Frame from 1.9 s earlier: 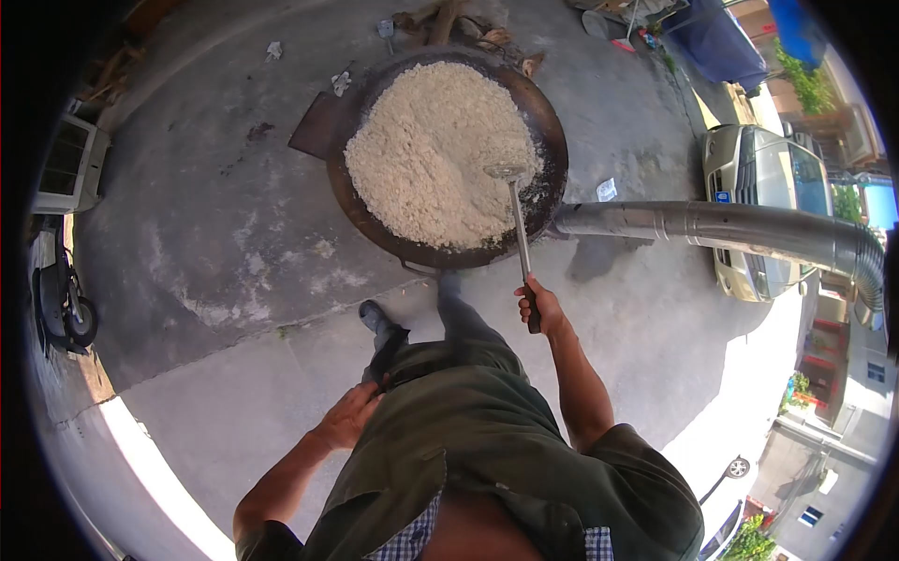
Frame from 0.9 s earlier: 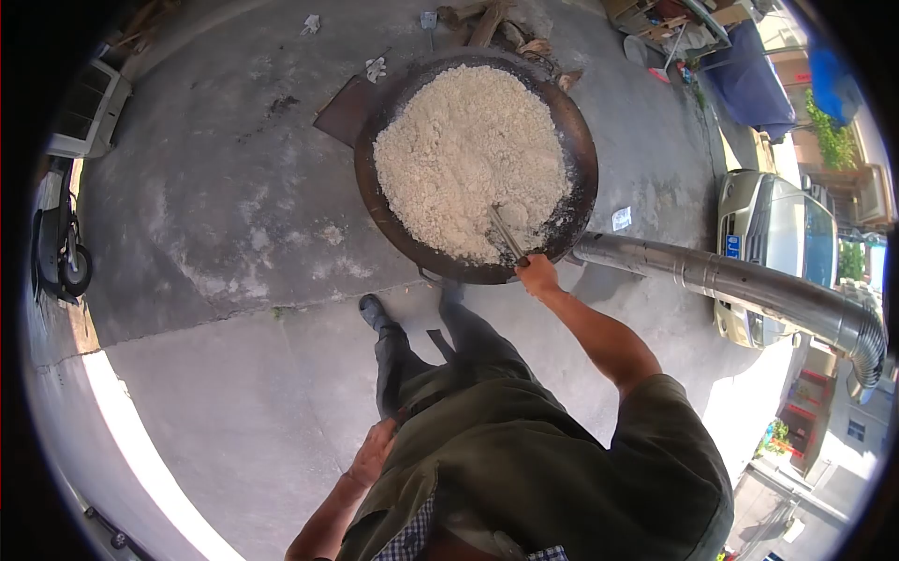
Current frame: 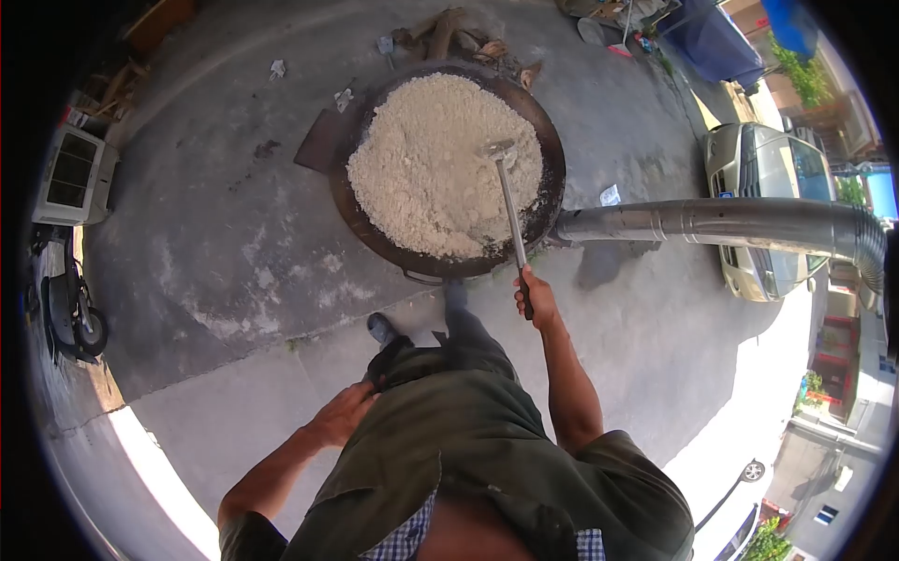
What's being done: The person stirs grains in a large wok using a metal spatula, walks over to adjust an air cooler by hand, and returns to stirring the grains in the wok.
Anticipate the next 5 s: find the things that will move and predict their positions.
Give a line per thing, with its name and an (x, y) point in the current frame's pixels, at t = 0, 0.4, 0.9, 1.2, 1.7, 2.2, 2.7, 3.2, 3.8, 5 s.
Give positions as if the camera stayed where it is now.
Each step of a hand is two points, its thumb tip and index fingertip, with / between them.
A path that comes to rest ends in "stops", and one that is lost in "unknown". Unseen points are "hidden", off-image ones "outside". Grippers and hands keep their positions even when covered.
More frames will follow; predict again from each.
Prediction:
long-handled metal spatula: (513, 222) (522, 254) (486, 227) (447, 212) (496, 210) (459, 287) (493, 250) (488, 269) stops
left hand: (374, 430)/(380, 394) (355, 435)/(360, 401) (379, 447)/(376, 412) (390, 441)/(390, 406) (351, 452)/(354, 418) (345, 475)/(347, 441) (361, 505)/(360, 480) (338, 505)/(340, 481) (238, 494)/(237, 467) (224, 500)/(220, 474)
right hand: (526, 266)/(516, 285) (555, 302)/(559, 322) (519, 244)/(529, 237) (451, 235)/(455, 239) (502, 247)/(485, 263) (466, 333)/(461, 356) (491, 293)/(484, 314) (499, 335)/(514, 329) (314, 515)/(286, 487) (302, 506)/(282, 481)

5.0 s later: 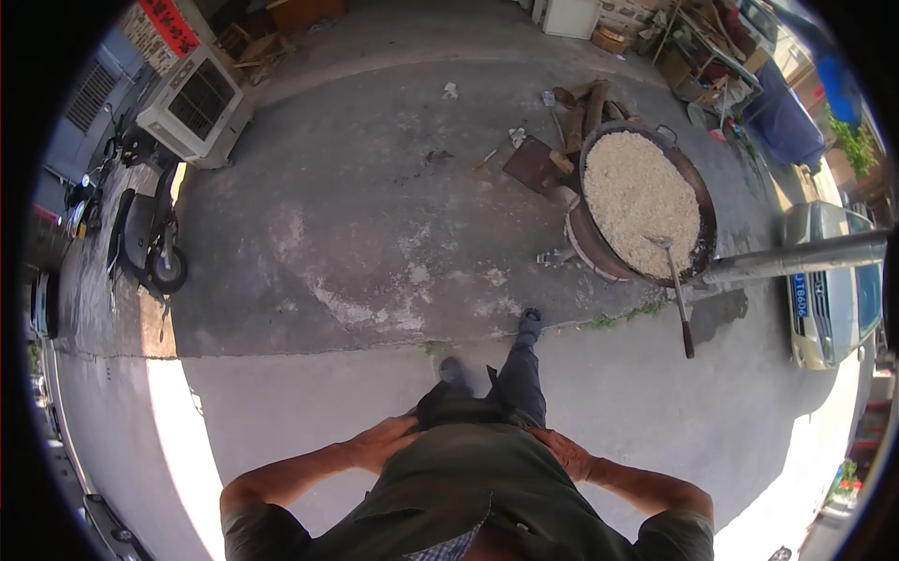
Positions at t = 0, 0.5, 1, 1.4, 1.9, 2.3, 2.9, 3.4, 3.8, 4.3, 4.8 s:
left hand: (408, 472)/(426, 433) (405, 474)/(424, 431) (386, 470)/(398, 428) (366, 438)/(375, 392) (311, 290)/(327, 269) (280, 248)/(295, 222) (209, 184)/(229, 159) (231, 109)/(249, 109) (235, 92)/(256, 86) (213, 79)/(234, 62) (191, 83)/(212, 67)
right hand: (537, 474)/(528, 441) (537, 469)/(525, 441) (519, 462)/(505, 434) (496, 420)/(475, 386) (451, 289)/(412, 242) (388, 211)/(369, 175) (262, 183)/(267, 143) (271, 117)/(279, 92) (282, 74)/(289, 55) (253, 74)/(260, 61) (216, 90)/(227, 80)

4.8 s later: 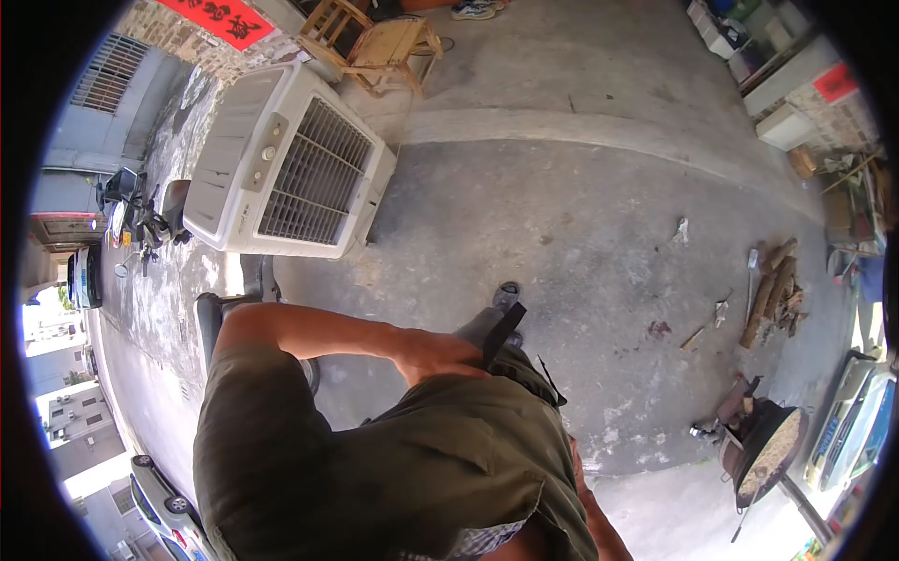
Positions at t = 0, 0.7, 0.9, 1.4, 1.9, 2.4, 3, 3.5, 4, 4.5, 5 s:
left hand: (430, 405)/(489, 377) (362, 226)/(365, 207) (292, 179)/(301, 179) (285, 178)/(291, 173) (285, 180)/(291, 174) (289, 167)/(299, 164) (392, 235)/(396, 235) (402, 228)/(405, 228) (399, 255)/(405, 253) (406, 257)/(409, 257) (393, 295)/(395, 300)
right hand: (540, 464)/(554, 435) (465, 435)/(478, 410) (442, 406)/(453, 381) (412, 378)/(430, 345) (408, 371)/(425, 343) (396, 380)/(413, 350) (378, 390)/(401, 363) (374, 396)/(400, 369) (377, 391)/(400, 364) (376, 398)/(399, 370) (372, 425)/(391, 395)

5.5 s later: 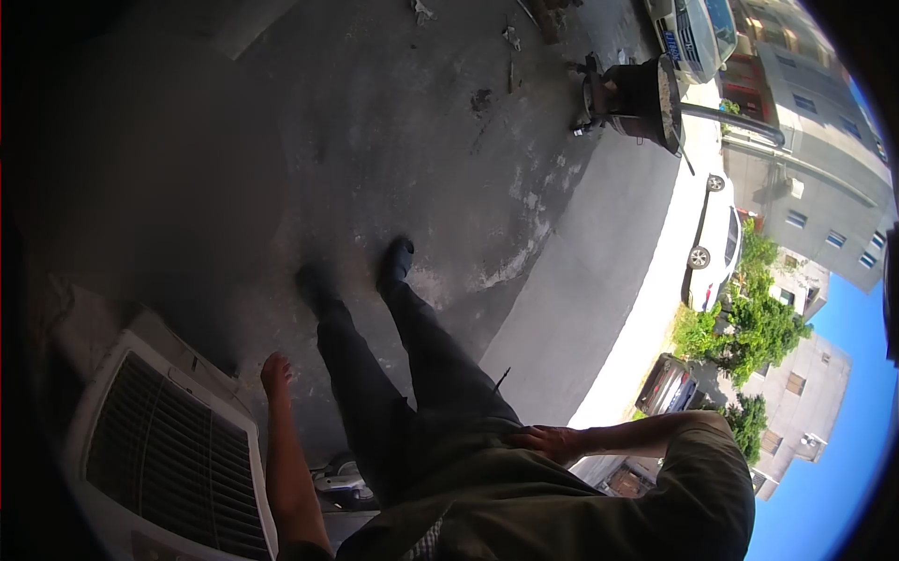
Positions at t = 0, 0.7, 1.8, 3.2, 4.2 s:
left hand: (280, 356)/(278, 350) (377, 231)/(372, 229) (650, 147)/(642, 145) (652, 196)/(645, 193) (697, 235)/(695, 222)
right hand: (540, 481)/(508, 453) (608, 407)/(621, 366) (676, 278)/(672, 270) (662, 260)/(657, 261) (698, 169)/(698, 169)

